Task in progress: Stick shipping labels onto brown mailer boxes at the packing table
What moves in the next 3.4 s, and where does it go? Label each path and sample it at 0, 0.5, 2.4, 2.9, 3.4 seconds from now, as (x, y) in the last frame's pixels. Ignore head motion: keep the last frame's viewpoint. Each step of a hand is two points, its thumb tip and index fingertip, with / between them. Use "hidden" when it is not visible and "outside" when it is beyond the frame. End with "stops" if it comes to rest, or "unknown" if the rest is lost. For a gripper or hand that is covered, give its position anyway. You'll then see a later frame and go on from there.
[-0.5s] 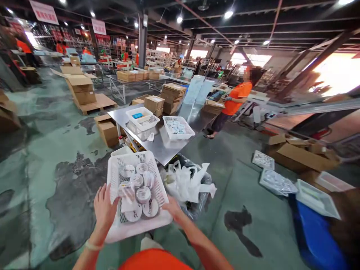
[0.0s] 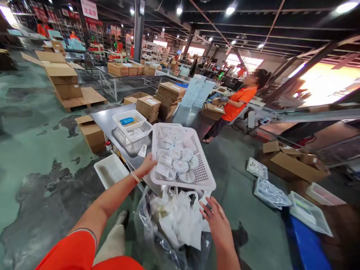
white basket of round white packs: (180, 159) (180, 132) (178, 134) stops
pale pink paper slip: (164, 165) (175, 140) (135, 185) (120, 178) (106, 155)
small white printed packet: (142, 151) (142, 151) (139, 162) (131, 159) (107, 151)
left hand: (158, 162)/(156, 156) (173, 135)/(172, 136) (133, 184)/(134, 177) (116, 178)/(119, 172) (82, 151)/(89, 154)
right hand: (211, 202)/(206, 198) (185, 212)/(182, 215) unknown

